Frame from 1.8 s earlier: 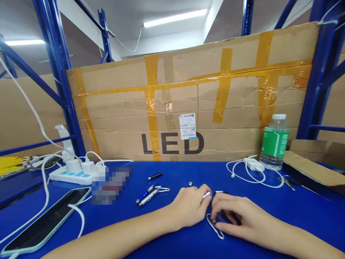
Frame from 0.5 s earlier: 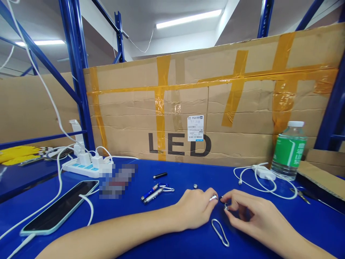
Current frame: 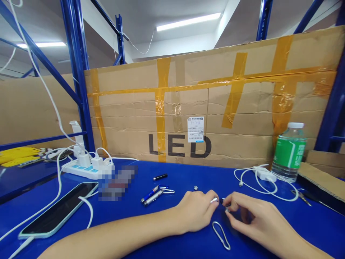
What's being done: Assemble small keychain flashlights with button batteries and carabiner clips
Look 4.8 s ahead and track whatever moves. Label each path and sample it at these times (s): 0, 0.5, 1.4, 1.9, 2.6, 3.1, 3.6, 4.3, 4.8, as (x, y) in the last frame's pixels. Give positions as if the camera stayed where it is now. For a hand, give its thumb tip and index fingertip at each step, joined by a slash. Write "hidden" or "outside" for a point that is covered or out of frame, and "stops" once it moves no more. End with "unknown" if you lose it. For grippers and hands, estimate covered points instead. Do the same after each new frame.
silver flashlight body: (215, 200) (215, 197) (221, 198) (224, 202) (227, 209) (222, 201) (220, 199) (224, 208) (221, 205)
silver flashlight end cap: (227, 209) (225, 199) (227, 199) (229, 202) (229, 211) (227, 202) (227, 200) (231, 210) (228, 208)
left hand: (217, 202)/(216, 201) (216, 198)/(221, 198) (222, 201)/(223, 203) (224, 203)/(227, 204) (224, 208)/(228, 208) (222, 202)/(228, 200) (221, 201)/(226, 198) (225, 210)/(228, 212) (223, 207)/(226, 208)
right hand: (228, 212)/(235, 217) (224, 198)/(223, 199) (229, 197)/(225, 198) (228, 204)/(233, 207) (227, 212)/(232, 228) (225, 202)/(228, 211) (232, 202)/(227, 197) (232, 208)/(232, 213) (226, 208)/(230, 213)

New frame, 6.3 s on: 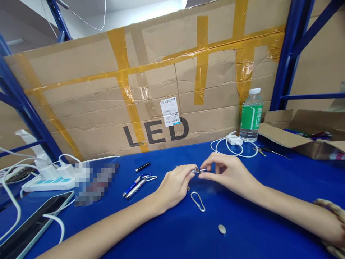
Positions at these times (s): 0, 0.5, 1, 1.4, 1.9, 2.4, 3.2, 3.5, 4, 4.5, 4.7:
silver flashlight body: (194, 171) (195, 175) (196, 179) (195, 177) (195, 174) (195, 174) (196, 180) (196, 178) (194, 175) (190, 170) (191, 169)
silver flashlight end cap: (198, 170) (199, 175) (200, 179) (198, 176) (199, 173) (199, 174) (201, 180) (201, 178) (199, 175) (195, 168) (195, 169)
left hand: (192, 173)/(199, 170) (196, 177)/(203, 176) (196, 181)/(196, 182) (195, 179)/(195, 182) (195, 176)/(201, 172) (195, 176)/(201, 176) (197, 182)/(201, 181) (197, 180)/(202, 178) (196, 177)/(201, 168) (193, 173)/(196, 165) (192, 172)/(194, 171)
right hand: (199, 175)/(202, 171) (202, 176)/(202, 176) (199, 178)/(204, 182) (197, 181)/(208, 184) (197, 176)/(208, 181) (205, 173)/(199, 172) (200, 183)/(206, 184) (199, 182)/(206, 184) (199, 176)/(204, 180) (196, 184)/(200, 183) (198, 207)/(197, 200)

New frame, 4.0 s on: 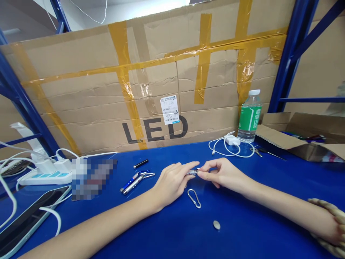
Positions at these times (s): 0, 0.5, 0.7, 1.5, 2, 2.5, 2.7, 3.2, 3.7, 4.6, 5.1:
silver flashlight body: (191, 173) (187, 167) (189, 167) (186, 167) (186, 169) (185, 168) (184, 167) (189, 176) (189, 174) (186, 167) (191, 172)
silver flashlight end cap: (196, 173) (192, 166) (193, 167) (190, 166) (190, 168) (188, 167) (187, 166) (192, 175) (193, 173) (189, 166) hidden
silver carabiner clip: (194, 199) (194, 199) (193, 195) (196, 174) (196, 175) (196, 173) (196, 173) (195, 179) (195, 180) (197, 163) (196, 164)
left hand: (193, 175)/(199, 166) (190, 171)/(193, 163) (189, 169)/(192, 169) (189, 172)/(184, 175) (189, 174)/(186, 177) (188, 172)/(185, 175) (189, 173)/(185, 175) (189, 178)/(188, 183) (189, 177)/(189, 180) (189, 171)/(188, 175) (193, 175)/(192, 176)
right hand: (196, 174)/(201, 177) (193, 181)/(197, 181) (194, 204)/(193, 196) (197, 177)/(197, 180) (196, 182)/(191, 172) (197, 178)/(188, 171) (197, 176)/(189, 170) (196, 182)/(193, 179) (195, 183)/(194, 180) (200, 166)/(195, 166) (201, 168)/(193, 163)

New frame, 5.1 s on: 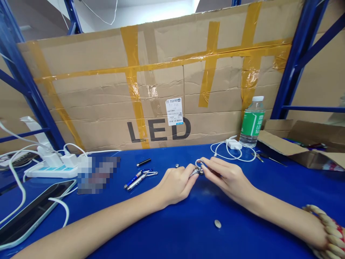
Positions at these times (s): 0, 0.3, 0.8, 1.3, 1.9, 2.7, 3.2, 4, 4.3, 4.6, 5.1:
silver flashlight body: (194, 172) (193, 171) (191, 170) (189, 168) (174, 176) (159, 185) (147, 189) (138, 184) (139, 182) (141, 181) (143, 179)
black flashlight body: (143, 163) (143, 163) (143, 163) (143, 163) (143, 163) (143, 163) (143, 163) hidden hidden hidden (172, 159)
left hand: (196, 175)/(195, 176) (196, 173)/(193, 175) (194, 172)/(192, 174) (192, 170)/(191, 170) (182, 171)/(189, 170) (181, 177)/(180, 172) (168, 180)/(168, 179) (156, 167)/(154, 161) (157, 165)/(151, 162) (158, 163)/(151, 163) (160, 163)/(169, 158)
right hand: (205, 168)/(197, 163) (204, 168)/(196, 165) (202, 167)/(194, 167) (199, 167)/(196, 172) (203, 167)/(193, 158) (202, 170)/(197, 169) (199, 172)/(196, 171) (197, 203)/(182, 190) (196, 201)/(184, 192) (202, 170)/(195, 169) (210, 160)/(203, 160)

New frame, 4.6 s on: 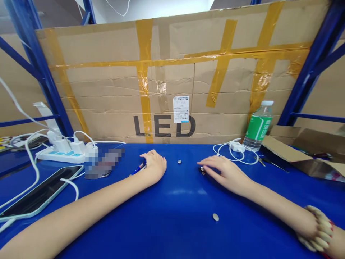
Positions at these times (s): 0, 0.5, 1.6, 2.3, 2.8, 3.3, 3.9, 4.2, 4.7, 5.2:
black flashlight body: hidden (175, 155) (188, 180) (190, 177) (190, 179) (190, 180) (192, 174) (192, 172) stops
button battery: (203, 173) (203, 173) (202, 173) (196, 171) hidden hidden hidden hidden hidden hidden
button battery: (216, 217) (216, 217) (216, 217) (216, 217) (216, 217) (216, 217) (216, 217) (216, 217) (216, 217) (205, 186)
left hand: (161, 157)/(154, 157) (164, 157)/(173, 154) (191, 183)/(183, 183) (192, 179)/(185, 179) (192, 180)/(185, 180) (192, 180)/(185, 181) (195, 178)/(190, 176) (194, 176)/(189, 174) (194, 174)/(194, 169) (194, 175)/(194, 170)
right hand: (205, 167)/(198, 166) (213, 158)/(206, 158) (204, 175)/(201, 178) (200, 175)/(194, 176) (205, 167)/(203, 168) (205, 171)/(202, 172) (203, 171)/(198, 169) (204, 175)/(197, 174) (217, 229)/(207, 200) (204, 191)/(201, 188)

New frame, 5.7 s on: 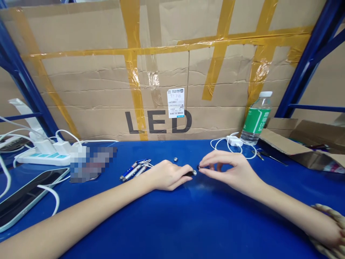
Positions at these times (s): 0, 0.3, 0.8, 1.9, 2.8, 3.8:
black flashlight body: (190, 173) (188, 170) (179, 156) (179, 156) (192, 186) (192, 183)
small metal end cap: (176, 160) (176, 160) hidden (183, 163) hidden (203, 176)
left hand: (191, 178)/(189, 174) (189, 174)/(187, 170) (180, 165)/(180, 160) (181, 164)/(180, 159) (190, 182)/(187, 180) (193, 182)/(187, 178)
right hand: (203, 170)/(199, 170) (199, 176)/(191, 173) (201, 167)/(194, 167) (200, 172)/(194, 173) (194, 181)/(194, 177) (201, 178)/(208, 178)

